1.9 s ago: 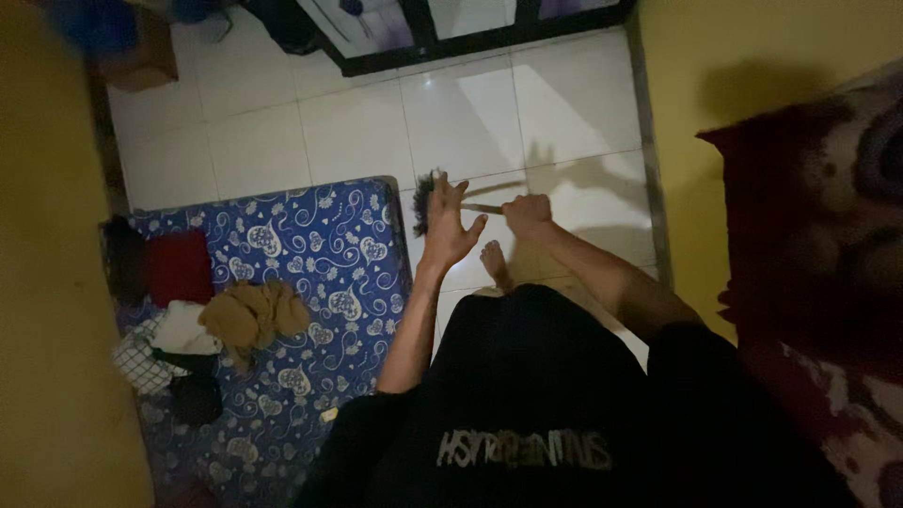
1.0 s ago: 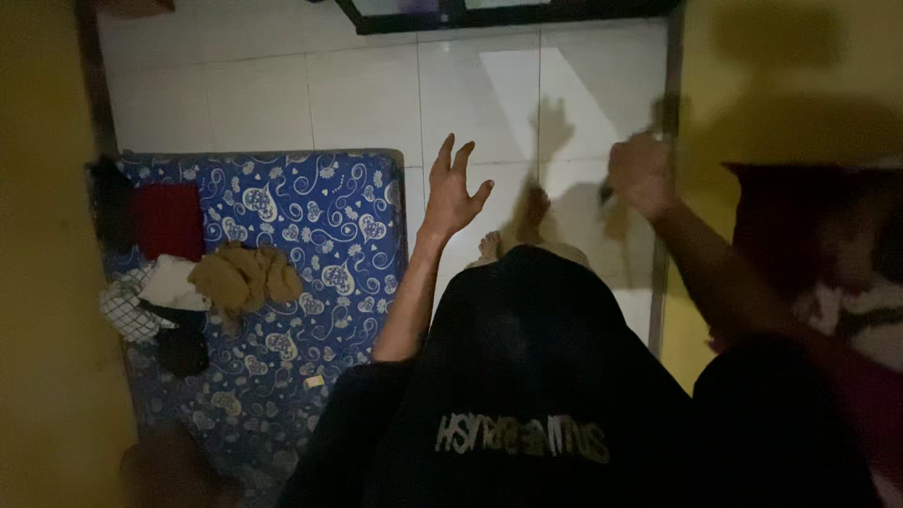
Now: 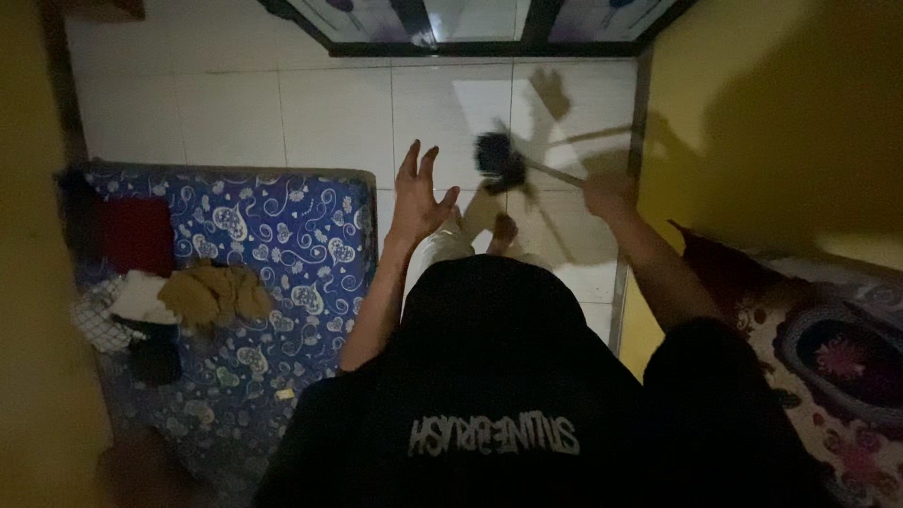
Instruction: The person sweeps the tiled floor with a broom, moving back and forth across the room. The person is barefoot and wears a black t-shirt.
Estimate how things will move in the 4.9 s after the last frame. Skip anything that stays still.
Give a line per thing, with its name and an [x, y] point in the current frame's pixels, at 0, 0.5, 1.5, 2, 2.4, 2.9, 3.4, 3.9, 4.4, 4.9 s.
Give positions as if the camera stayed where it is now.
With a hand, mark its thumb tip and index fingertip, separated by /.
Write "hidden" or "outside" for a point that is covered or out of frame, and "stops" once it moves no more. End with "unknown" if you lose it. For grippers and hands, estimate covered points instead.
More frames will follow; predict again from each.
broom with dark bristles: [526, 162] [605, 122] [456, 46] [621, 44] [470, 59] [421, 89] [595, 155] [507, 131] [428, 161] [601, 206]
left hand: [455, 192]/[433, 148] [468, 116]/[458, 64] [390, 47]/[367, 7] [452, 56]/[440, 6] [447, 75]/[435, 20] [415, 109]/[398, 66] [450, 156]/[435, 110] [448, 173]/[434, 136] [410, 214]/[384, 178] [435, 224]/[412, 182]
right hand: [596, 197]/[598, 198] [622, 148]/[624, 149] [516, 72]/[510, 72] [608, 81]/[600, 71] [526, 96]/[520, 85] [502, 120]/[487, 109] [626, 177]/[620, 167] [576, 176]/[572, 169] [484, 186]/[487, 189] [614, 212]/[619, 218]

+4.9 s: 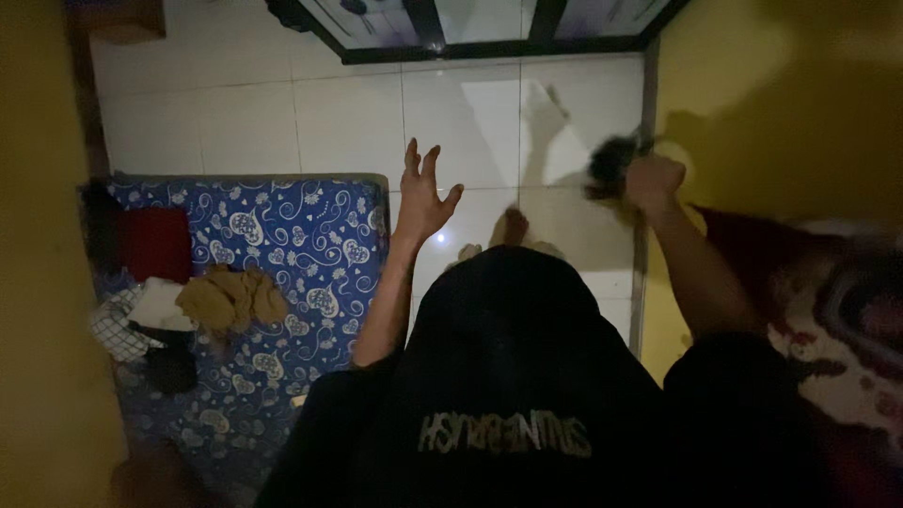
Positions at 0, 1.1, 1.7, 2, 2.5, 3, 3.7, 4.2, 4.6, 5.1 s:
broom with dark bristles: [621, 169] [454, 205] [653, 226] [533, 239] [476, 267] [649, 281] [463, 314] [532, 320] [638, 336] [437, 370]
left hand: [460, 187]/[436, 146] [435, 232]/[411, 193] [508, 259]/[500, 215] [500, 268]/[483, 228] [478, 315]/[450, 284] [478, 360]/[455, 326] [438, 388]/[411, 357] [434, 397]/[409, 368] [448, 413]/[426, 380] [416, 460]/[390, 431]
right hand: [635, 174]/[639, 181] [505, 224]/[514, 216] [616, 254]/[623, 256] [559, 268]/[565, 263] [537, 288]/[541, 285] [653, 304]/[661, 312] [502, 332]/[502, 330] [570, 327]/[580, 331] [606, 361]/[611, 365] [486, 390]/[489, 374]

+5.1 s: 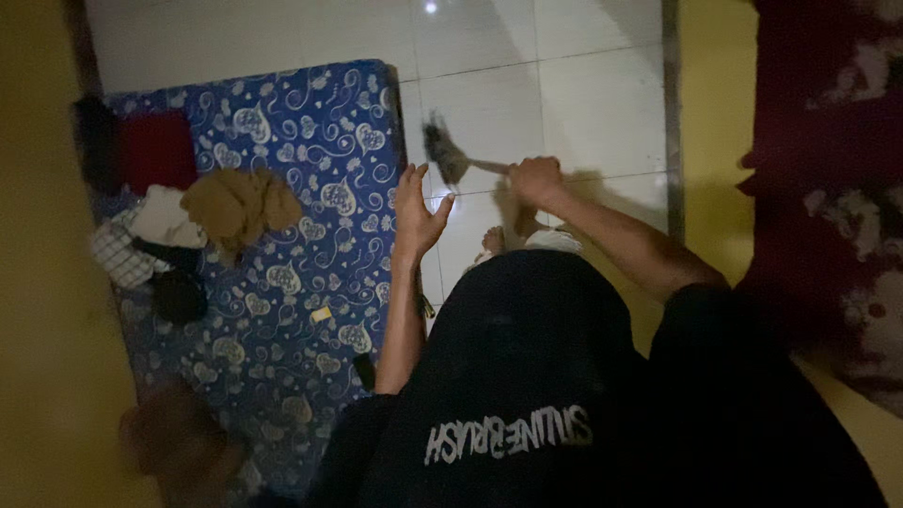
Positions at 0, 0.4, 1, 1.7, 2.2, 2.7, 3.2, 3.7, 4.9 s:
broom with dark bristles: [467, 161] [487, 186] [695, 186] [480, 258] [602, 278] [583, 264] [524, 297] [702, 297] [627, 374]
left hand: [451, 198]/[424, 165] [444, 221]/[418, 193] [508, 227]/[487, 192] [486, 283]/[463, 254] [478, 321]/[453, 294] [485, 337]/[459, 310] [477, 346]/[452, 319] [517, 355]/[496, 325] [459, 436]/[433, 412]
right hand: [518, 177]/[520, 166] [552, 202]/[557, 197] [669, 218]/[673, 221] [548, 264]/[547, 262] [648, 276]/[653, 281] [600, 294]/[603, 296] [573, 310]/[584, 302] [697, 335]/[703, 342] [641, 386]/[652, 383]

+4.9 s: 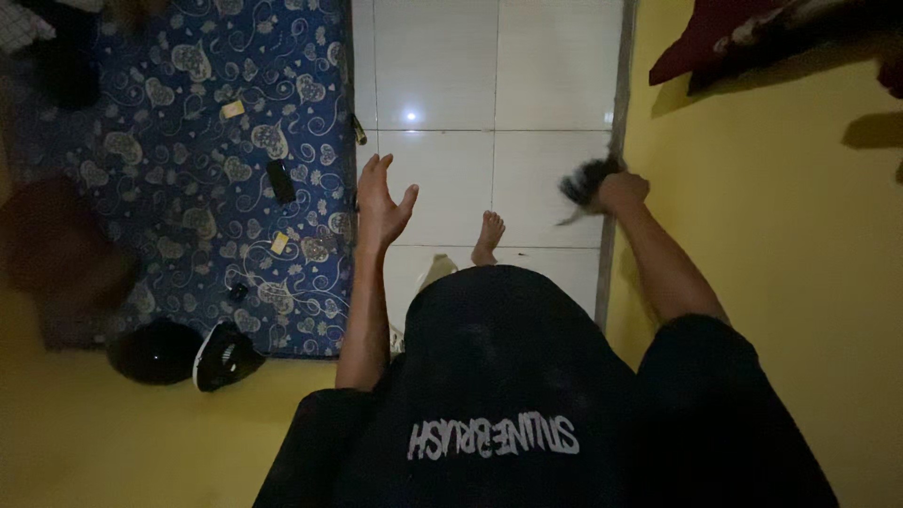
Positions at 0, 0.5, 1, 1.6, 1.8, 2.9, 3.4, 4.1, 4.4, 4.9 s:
broom with dark bristles: [595, 188] [509, 186] [411, 235] [594, 235] [520, 236] [573, 248] [383, 252] [545, 224] [541, 187] [403, 150]
left hand: [414, 188]/[388, 155] [399, 213]/[375, 183] [373, 238]/[350, 210] [415, 242]/[396, 211] [416, 246]/[396, 216] [387, 292]/[362, 269] [364, 298]/[338, 277] [386, 212]/[365, 185] [410, 192]/[392, 161] [381, 160]/[359, 128]
right hand: [606, 200]/[618, 199] [548, 222]/[549, 222] [474, 256]/[476, 242] [587, 268]/[593, 278] [555, 278]/[557, 281] [566, 281]/[571, 283] [456, 290]/[451, 272] [557, 239]/[568, 245] [557, 216]/[564, 222] [481, 189]/[474, 173]

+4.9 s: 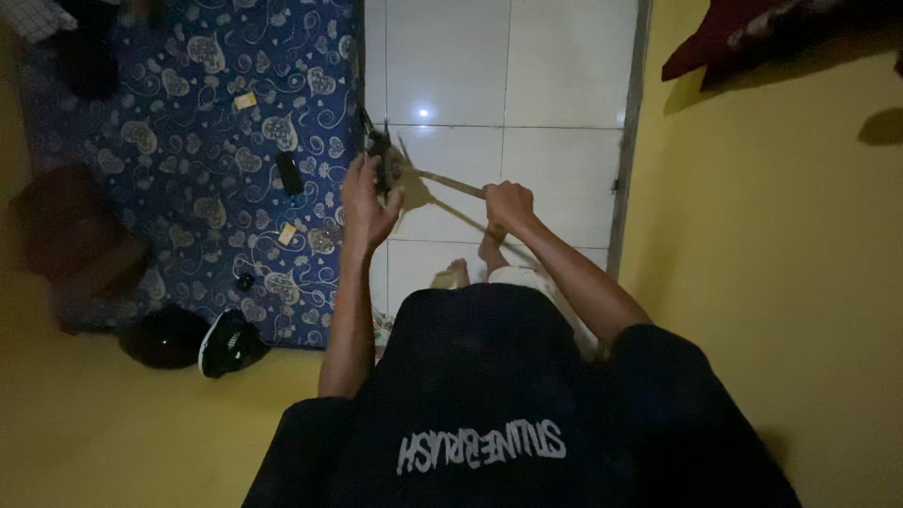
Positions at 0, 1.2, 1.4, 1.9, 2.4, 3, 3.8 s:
broom with dark bristles: [415, 172] [565, 80] [524, 50] outside outside outside outside
left hand: [398, 190]/[376, 156] [507, 68]/[488, 20] [503, 34]/outside outside outside outside outside
right hand: [496, 215]/[488, 197] [607, 140]/[600, 126] [571, 107]/[571, 105] [599, 39]/[598, 38] outside outside outside

